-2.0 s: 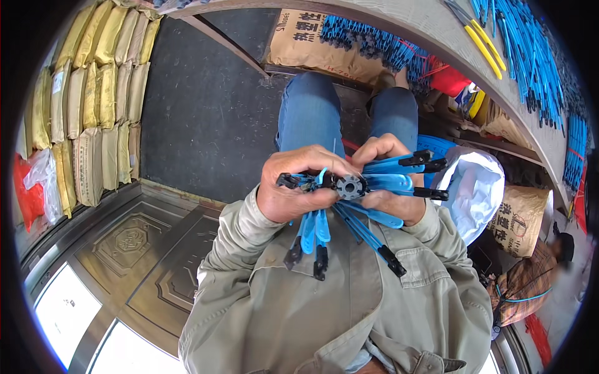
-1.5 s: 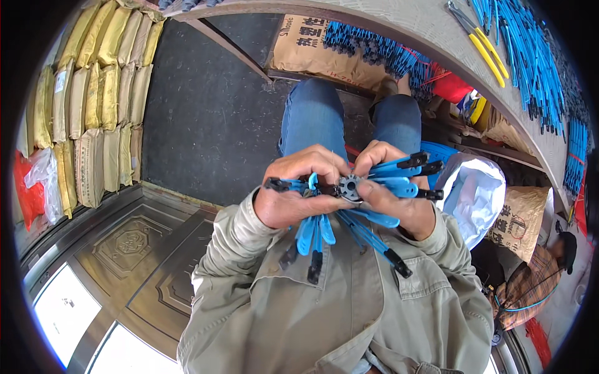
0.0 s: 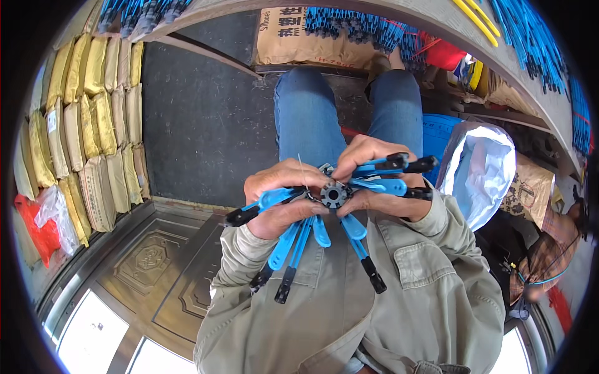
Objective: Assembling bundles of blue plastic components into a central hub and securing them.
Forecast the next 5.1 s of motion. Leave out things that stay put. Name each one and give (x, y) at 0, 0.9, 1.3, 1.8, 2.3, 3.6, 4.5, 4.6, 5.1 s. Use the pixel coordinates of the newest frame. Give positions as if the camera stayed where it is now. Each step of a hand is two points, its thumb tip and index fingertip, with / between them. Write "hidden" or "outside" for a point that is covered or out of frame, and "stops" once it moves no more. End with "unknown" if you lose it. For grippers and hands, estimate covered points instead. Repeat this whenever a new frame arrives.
blue rib assembly with gray hub: (332, 198) (352, 212) (343, 209) (316, 135) (340, 148) (319, 193) (322, 198) (316, 191) (313, 150)
yellow-handled pliers: (475, 17) (475, 17) (475, 17) (475, 17) (475, 17) (475, 17) (475, 17) (475, 17) outside
left hand: (323, 209)/(323, 185) (333, 203)/(332, 194) (327, 206)/(325, 199) (259, 199)/(215, 158) (326, 175)/(326, 134) (334, 215)/(332, 171) (348, 205)/(341, 183) (346, 196)/(340, 176) (339, 162)/(335, 146)
right hand: (338, 220)/(337, 181) (354, 231)/(353, 201) (350, 223)/(353, 193) (318, 156)/(320, 127) (359, 182)/(353, 151) (360, 204)/(345, 177) (333, 198)/(334, 189) (333, 191)/(334, 184) outside

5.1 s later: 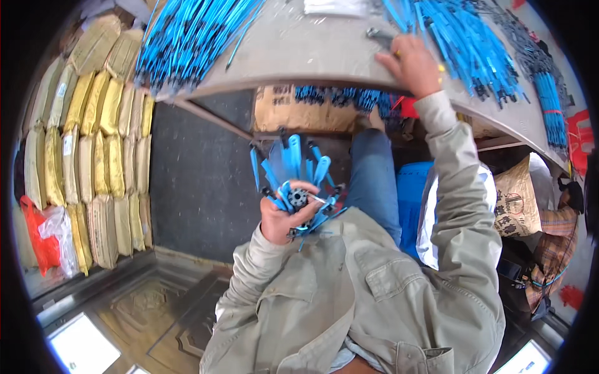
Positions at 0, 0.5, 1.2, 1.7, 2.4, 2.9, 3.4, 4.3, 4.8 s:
blue rib assembly with gray hub: (298, 194) (291, 225) (308, 232) (309, 238) (316, 231) (311, 239) (310, 231) (313, 226) (312, 233)
yellow-handled pliers: (398, 47) (417, 95) (340, 197) (338, 190) (347, 193) (329, 186) (350, 203) (345, 211) (356, 230)
left hand: (318, 203)/(314, 190) (318, 236)/(312, 221) (330, 246)/(320, 224) (326, 249)/(320, 232) (330, 230)/(327, 219) (328, 238)/(328, 229) (328, 229)/(329, 214) (331, 237)/(332, 207) (336, 257)/(341, 217)
right hand: (384, 53)/(402, 48) (417, 117)/(410, 113) (371, 183)/(362, 179) (371, 164)/(370, 163) (333, 222)/(334, 211) (326, 223)/(324, 216) (376, 190)/(364, 172) (376, 198)/(373, 188) (384, 249)/(379, 227)

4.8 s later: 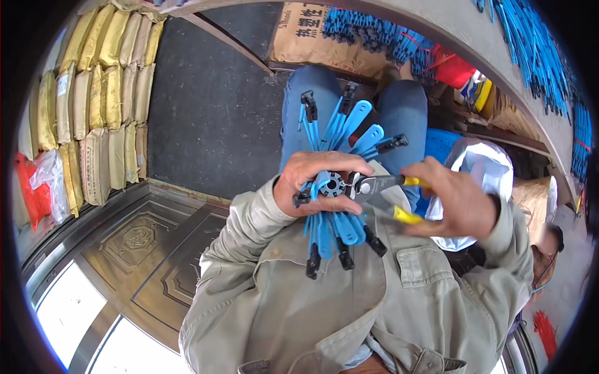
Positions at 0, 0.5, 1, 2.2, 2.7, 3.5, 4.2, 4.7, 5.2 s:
blue rib assembly with gray hub: (332, 184) (329, 175) (326, 174) (346, 159) (337, 170) outside hidden hidden hidden
yellow-handled pliers: (398, 194) (392, 192) (393, 183) (400, 154) (425, 171) (500, 56) (459, 29) (463, 14) hidden
left hand: (354, 218)/(373, 172) (348, 212)/(366, 165) (354, 207)/(362, 162) (370, 179)/(363, 142) (354, 205)/(360, 168) unknown
right hand: (412, 220)/(409, 192) (416, 220)/(404, 168) (427, 209)/(404, 171) (406, 160)/(420, 155) (440, 198)/(450, 179) (497, 68)/(507, 61) (465, 45)/(480, 37) (448, 24)/(455, 5) unknown

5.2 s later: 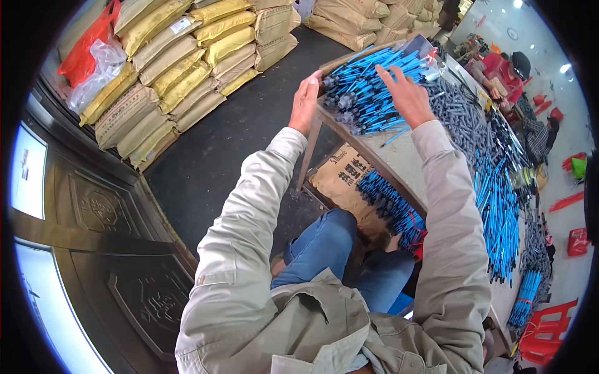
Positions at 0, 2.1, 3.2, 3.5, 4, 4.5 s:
red plastic string: hidden (422, 254) (419, 270) (420, 281) (421, 274) (417, 272)
bundle of blue rib assemblies: (374, 89) (386, 95) stops
left hand: (312, 80)/(321, 74) (493, 124)/(491, 106) (403, 286)/(407, 283) (385, 288)/(390, 286) (407, 283)/(405, 283) (406, 278)/(404, 275)
right hand: (395, 89)/(378, 67) (412, 244)/(410, 246) (400, 285)/(397, 283) (401, 293)/(397, 291) stops

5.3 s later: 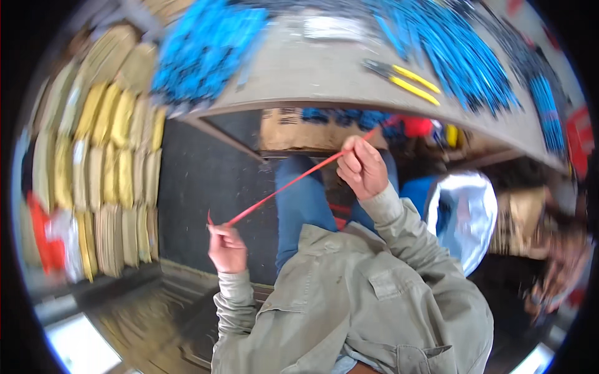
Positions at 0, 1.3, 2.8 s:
red plastic string: (290, 184) (205, 104) (242, 38)
bundle of blue rib assemblies: (206, 54) (206, 54) (244, 59)
left hand: (217, 235)/(225, 232) (206, 113)/(214, 103) (211, 68)/(220, 69)
right hand: (358, 145)/(340, 147) (180, 66)/(182, 72) (272, 51)/(281, 59)

